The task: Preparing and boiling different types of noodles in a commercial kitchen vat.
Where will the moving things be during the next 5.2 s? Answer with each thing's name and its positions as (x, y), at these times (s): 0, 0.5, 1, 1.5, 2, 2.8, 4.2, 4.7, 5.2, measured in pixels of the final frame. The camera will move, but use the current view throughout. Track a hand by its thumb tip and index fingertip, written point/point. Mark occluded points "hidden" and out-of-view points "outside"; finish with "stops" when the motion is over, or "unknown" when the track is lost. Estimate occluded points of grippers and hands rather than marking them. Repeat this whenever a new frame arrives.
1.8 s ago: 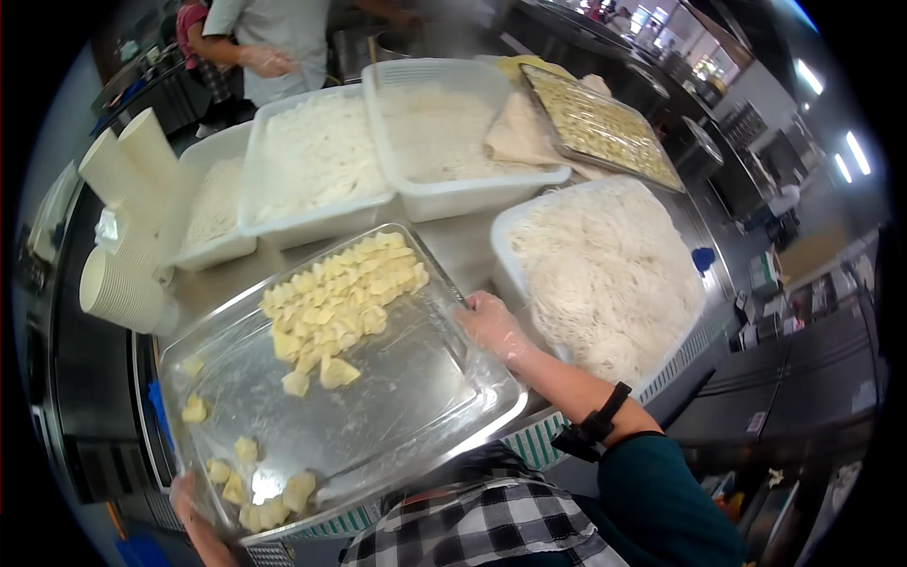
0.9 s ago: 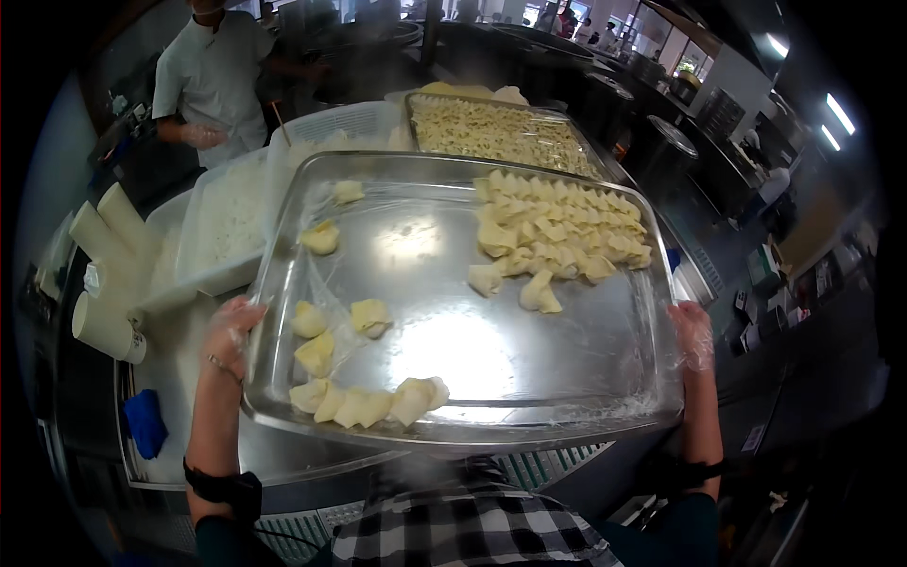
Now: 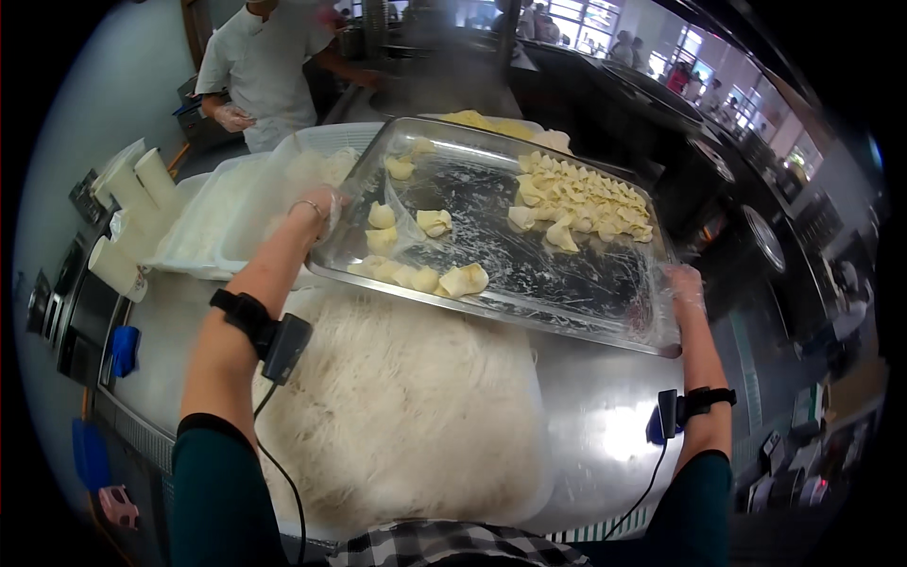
metal tray for a few wontons: (499, 231) (522, 217) (495, 221) (471, 228) (521, 283) (593, 426) stops
plastic-wrapped tray full of wontons: (483, 180) (483, 180) (530, 291) (506, 307) (498, 390) (504, 463) stops
white bin full of thin noodles: (400, 411) (400, 411) (400, 411) (400, 411) (400, 411) (400, 411) (400, 391) (394, 393) (410, 403)
left hand: (345, 196)/(335, 199) (368, 219)/(369, 211) (357, 203)/(357, 204) (337, 187)/(336, 190) (400, 175)/(401, 178) (447, 219)/(457, 195) (195, 323)/(203, 310) (173, 354)/(198, 359) (196, 367)/(215, 367)
right hand: (665, 263)/(662, 260) (653, 241)/(652, 245) (636, 264)/(643, 263) (638, 294)/(645, 294) (663, 454)/(657, 453) (600, 536)/(605, 523) (526, 464)/(548, 445) (535, 454)/(547, 445) (532, 464)/(548, 453)

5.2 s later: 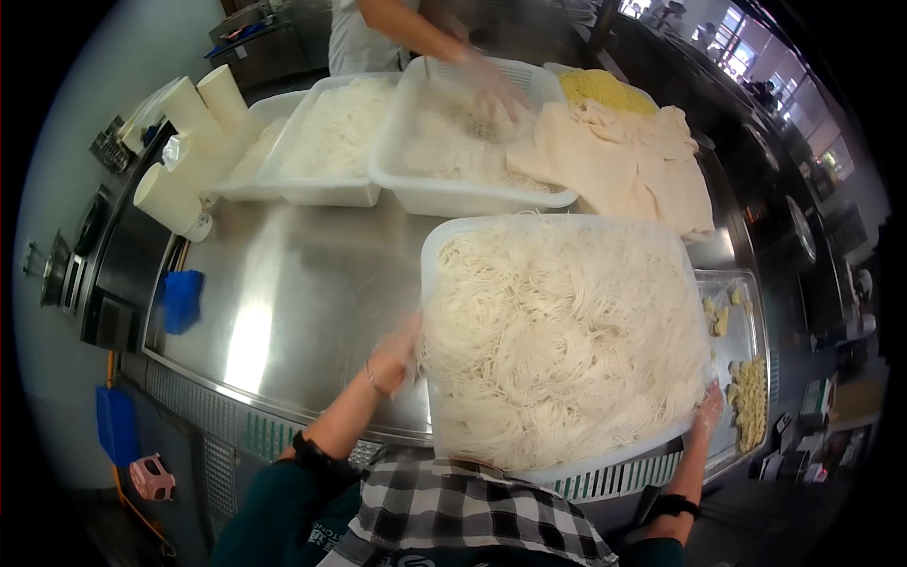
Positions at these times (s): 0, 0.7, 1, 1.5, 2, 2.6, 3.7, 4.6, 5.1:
white bin full of thin noodles: (567, 340) (563, 337) (560, 337) (544, 327) (511, 292) (520, 283) (485, 173) (483, 209) (483, 209)
white basket partly filled with thin noodles: (472, 139) (472, 139) (472, 139) (472, 139) (472, 139) (472, 139) (472, 139) (242, 286) (268, 303)
left hand: (420, 321)/(430, 317) (434, 409)/(436, 386) (438, 428)/(444, 396) (382, 284)/(393, 284) (338, 283)/(341, 280) (395, 233)/(394, 235) (404, 258)/(362, 217) (154, 362)/(159, 357) (145, 388)/(150, 381)
right hand: (712, 384)/(712, 378) (713, 379)/(710, 377) (712, 376)/(706, 375) (648, 443)/(636, 444) (605, 414)/(592, 422) (561, 435)/(555, 440) (484, 263)/(465, 272) (302, 300)/(309, 281) (356, 284)/(358, 274)

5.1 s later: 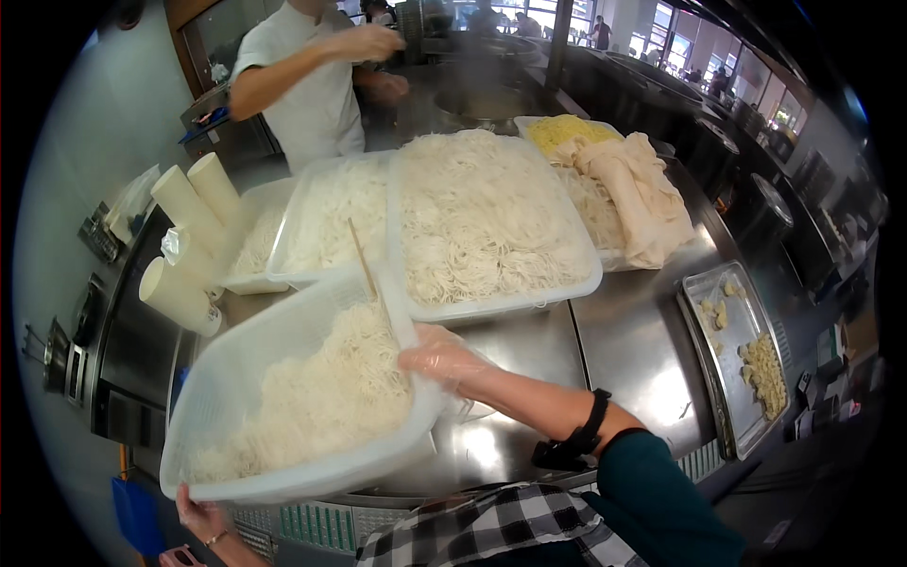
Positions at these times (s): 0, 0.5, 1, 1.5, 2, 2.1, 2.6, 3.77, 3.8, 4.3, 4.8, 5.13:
metal tray for a few wontons: (737, 354) (737, 354) (737, 354) (737, 354) (737, 354) (737, 354) (737, 354) (733, 399) (734, 402) (781, 431) (750, 420) (741, 422)
plastic-wrapped tray full of wontons: (704, 371) (704, 371) (704, 371) (704, 371) (704, 371) (704, 371) (704, 371) hidden hidden (780, 471) (752, 452) (745, 461)
white basket partly filled with thin noodles: (300, 390) (318, 433) (447, 155) (493, 148) stops
left hand: (181, 482)/(185, 474) outside/(131, 543) (106, 186)/(113, 160) (367, 118)/(379, 123) (405, 162)/(411, 183) (419, 188)/(426, 211) (666, 331)/(656, 342) (659, 449)/(652, 450) (664, 454)/(658, 453) (724, 497)/(715, 495) (703, 497)/(701, 497) (698, 501)/(690, 503)
right hand: (404, 358)/(400, 350) (490, 324)/(461, 323) (715, 74)/(699, 73) (638, 162)/(636, 163) (690, 207)/(685, 211) (694, 289)/(690, 284) (739, 461)/(740, 467) (752, 469)/(755, 458) (755, 466)/(757, 456) (783, 418)/(777, 407) (745, 393)/(740, 382) (733, 402)/(731, 387)

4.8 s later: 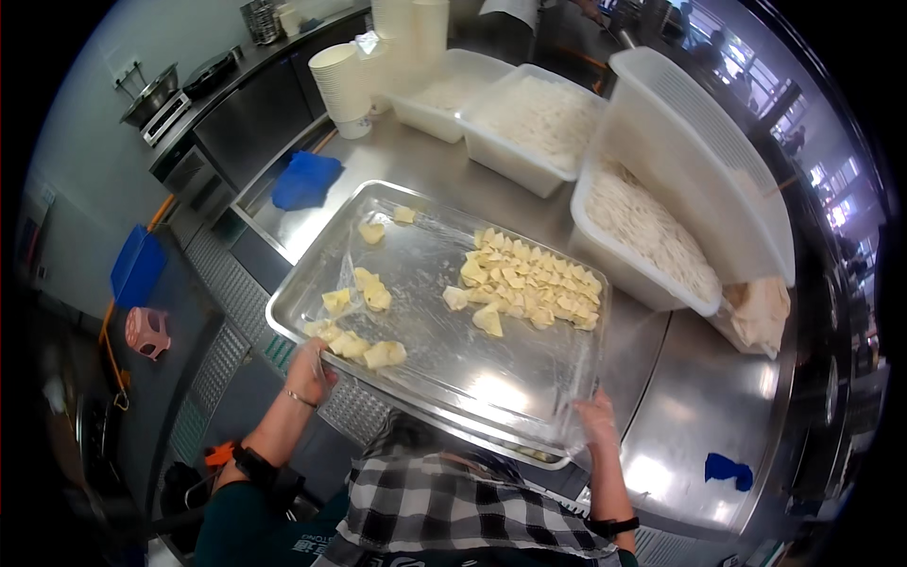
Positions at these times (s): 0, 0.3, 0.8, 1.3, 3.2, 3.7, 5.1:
metal tray for a few wontons: (442, 315) (431, 306) (409, 276) (334, 236) (171, 152) (143, 210) (71, 382)
plastic-wrapped tray full of wontons: (446, 422) (429, 419) (458, 169) stops
left hand: (320, 338)/(323, 342) (305, 317)/(305, 319) (288, 250)/(274, 246) (185, 163)/(196, 157) unknown
right hand: (574, 403)/(583, 385) (551, 401)/(564, 380) (552, 415)/(563, 411) (594, 457)/(595, 462) (309, 343)/(318, 330) (325, 296)/(320, 296) (95, 316)/(101, 325)

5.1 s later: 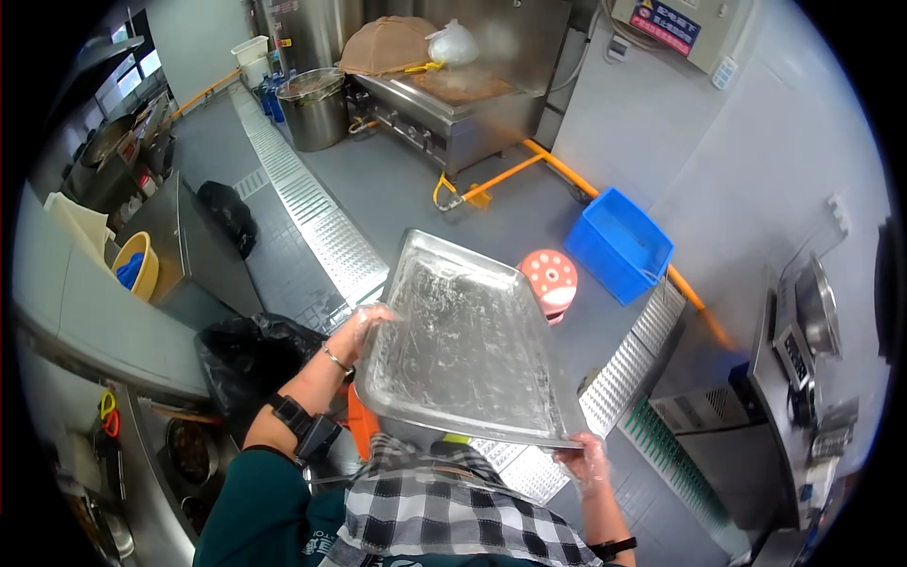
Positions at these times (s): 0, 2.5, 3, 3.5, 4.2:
left hand: (395, 317)/(399, 319) (506, 255)/(499, 258) (543, 302)/(544, 301) (655, 462)/(655, 460) (699, 449)/(697, 447)
right hand: (591, 436)/(575, 437) (396, 428)/(395, 432) (488, 497)/(487, 500) (518, 559)/(512, 560) outside

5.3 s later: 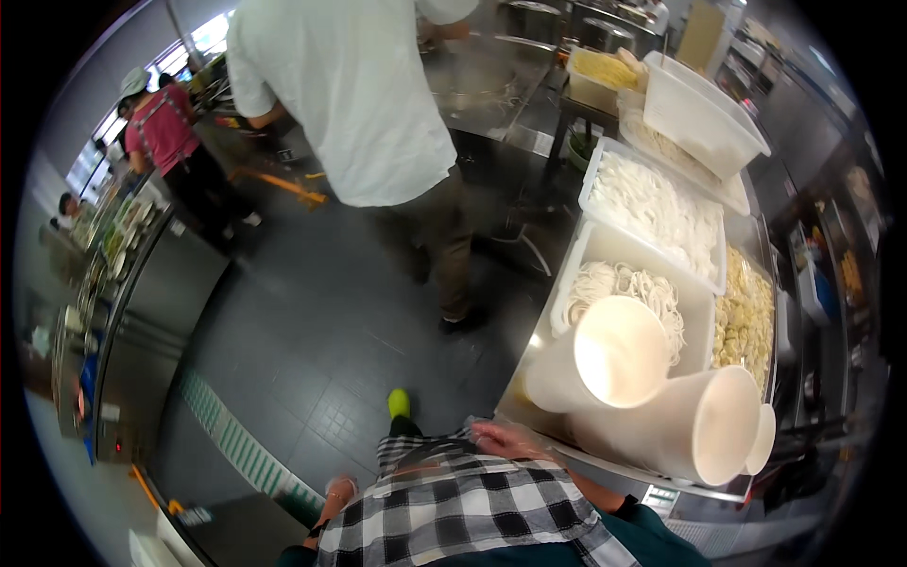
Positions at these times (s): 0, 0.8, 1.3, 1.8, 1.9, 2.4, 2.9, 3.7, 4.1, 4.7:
handful of thick white noodles: (624, 295) (638, 313) (656, 337) (670, 333) (679, 322) (645, 340) (703, 324) (779, 292) (793, 248) (711, 271)
left hand: (353, 481)/(353, 481) (410, 244)/(418, 239) (407, 233)/(414, 241) (515, 183)/(521, 183) (549, 193)/(559, 188) (593, 198)/(608, 205) (678, 255)/(726, 240) (774, 227)/(786, 232) (793, 193)/(808, 198) (721, 215)/(734, 236)
right hand: (482, 440)/(475, 429) (602, 244)/(639, 256) (647, 296)/(671, 312) (680, 316)/(695, 325) (685, 304)/(701, 316) (632, 312)/(659, 314) (699, 279)/(729, 294) (650, 319)/(669, 343) (587, 339)/(601, 359) (723, 243)/(736, 251)

